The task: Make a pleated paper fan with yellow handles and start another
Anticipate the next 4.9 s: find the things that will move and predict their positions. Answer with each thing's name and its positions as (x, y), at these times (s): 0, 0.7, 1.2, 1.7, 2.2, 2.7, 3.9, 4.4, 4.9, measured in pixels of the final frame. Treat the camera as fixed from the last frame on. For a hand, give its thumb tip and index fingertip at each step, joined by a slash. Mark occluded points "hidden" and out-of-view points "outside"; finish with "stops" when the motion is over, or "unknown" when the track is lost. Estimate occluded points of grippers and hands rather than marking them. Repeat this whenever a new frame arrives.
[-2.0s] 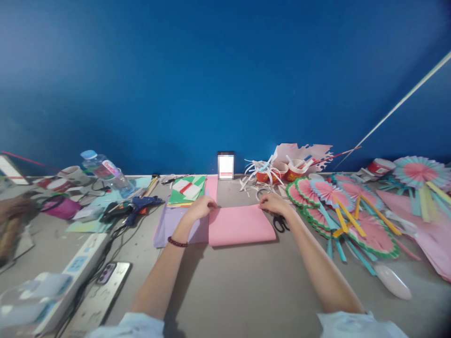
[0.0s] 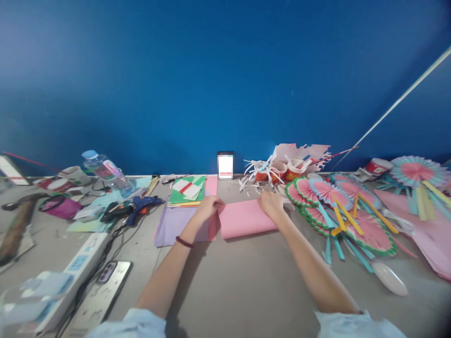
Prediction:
right hand: (261, 199)/(262, 200) (238, 203)/(249, 196) (238, 205)/(248, 197) (238, 206)/(247, 200) (237, 206)/(247, 200) (237, 207)/(247, 200) (247, 204)/(255, 207) (261, 251)/(248, 229) (269, 250)/(261, 235)

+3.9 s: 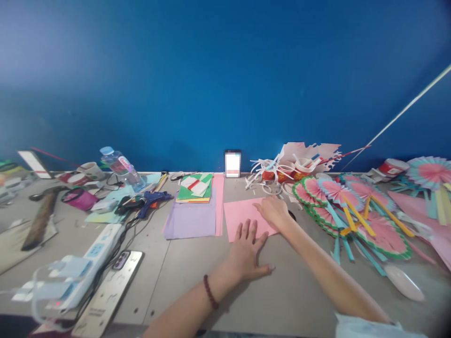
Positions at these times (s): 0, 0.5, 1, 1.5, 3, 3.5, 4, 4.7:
right hand: (253, 201)/(261, 204) (267, 248)/(254, 226) (274, 248)/(267, 233) (286, 248)/(281, 235) (274, 249)/(268, 234) (274, 249)/(268, 234) (270, 252)/(261, 237) (258, 252)/(252, 240)

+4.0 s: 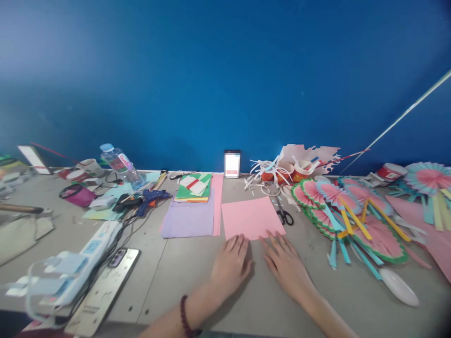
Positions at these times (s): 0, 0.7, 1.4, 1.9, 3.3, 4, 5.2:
pink paper sheet: (252, 219) (252, 218) (252, 219) (252, 217) (250, 220) (250, 220) (238, 248)
left hand: (250, 260)/(248, 240) (246, 260)/(250, 240) (245, 260)/(249, 240) (245, 260)/(249, 240) (227, 249)/(228, 244) (229, 255)/(233, 240) (268, 321)/(266, 295)
right hand: (267, 254)/(259, 238) (256, 254)/(249, 241) (271, 252)/(262, 240) (288, 250)/(279, 238) (288, 252)/(281, 239) (283, 252)/(281, 238) (255, 225)/(253, 216)

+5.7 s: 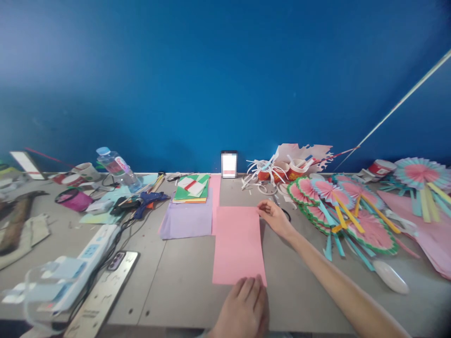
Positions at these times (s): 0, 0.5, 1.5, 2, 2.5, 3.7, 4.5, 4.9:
pink paper sheet: (238, 243) (233, 220) (239, 234) stops
left hand: (267, 317)/(265, 287) (253, 261)/(254, 245) (246, 220)/(245, 208) stops
right hand: (258, 211)/(259, 208) (252, 202)/(250, 198) (248, 207)/(243, 201) stops

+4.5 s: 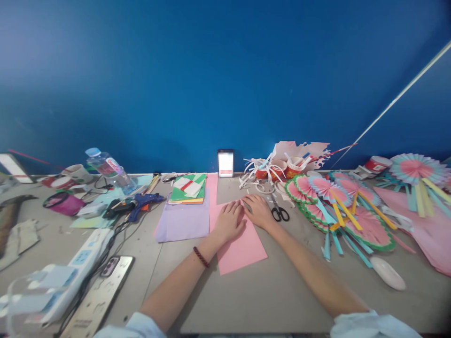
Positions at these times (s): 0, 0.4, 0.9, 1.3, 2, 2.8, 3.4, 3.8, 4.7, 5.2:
right hand: (245, 206)/(241, 200) (245, 206)/(242, 201) (245, 206)/(241, 200) (244, 208)/(239, 202) (243, 207)/(238, 202) (245, 207)/(240, 208) (247, 209)/(242, 211) (244, 206)/(238, 201) (247, 211)/(241, 208) (247, 213)/(243, 216)

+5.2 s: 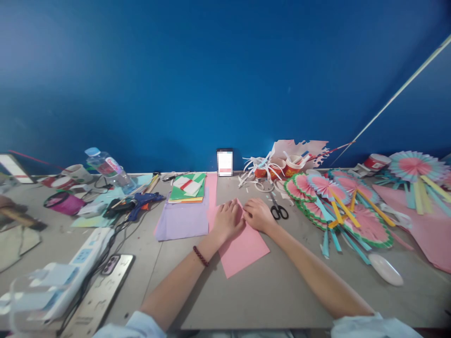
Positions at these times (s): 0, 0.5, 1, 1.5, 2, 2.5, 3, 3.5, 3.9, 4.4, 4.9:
pink paper sheet: (237, 235) (237, 235) (232, 228) (232, 228) (232, 228) (232, 227) (231, 228) (228, 222) (229, 218) stops
left hand: (242, 218)/(241, 207) (243, 220)/(241, 207) (240, 216)/(237, 203) (240, 216)/(238, 202) (240, 217)/(238, 202) (241, 218)/(238, 202) (238, 215)/(238, 202) (234, 212)/(239, 207) (238, 215)/(240, 204) stops
right hand: (246, 211)/(242, 214) (247, 212)/(246, 217) (246, 209)/(239, 205) (241, 206)/(238, 207) (242, 208)/(241, 211) (244, 210)/(242, 213) (245, 211)/(246, 217) (242, 210)/(239, 209) (243, 208)/(240, 207) (243, 207)/(241, 209) (244, 209)/(242, 210)

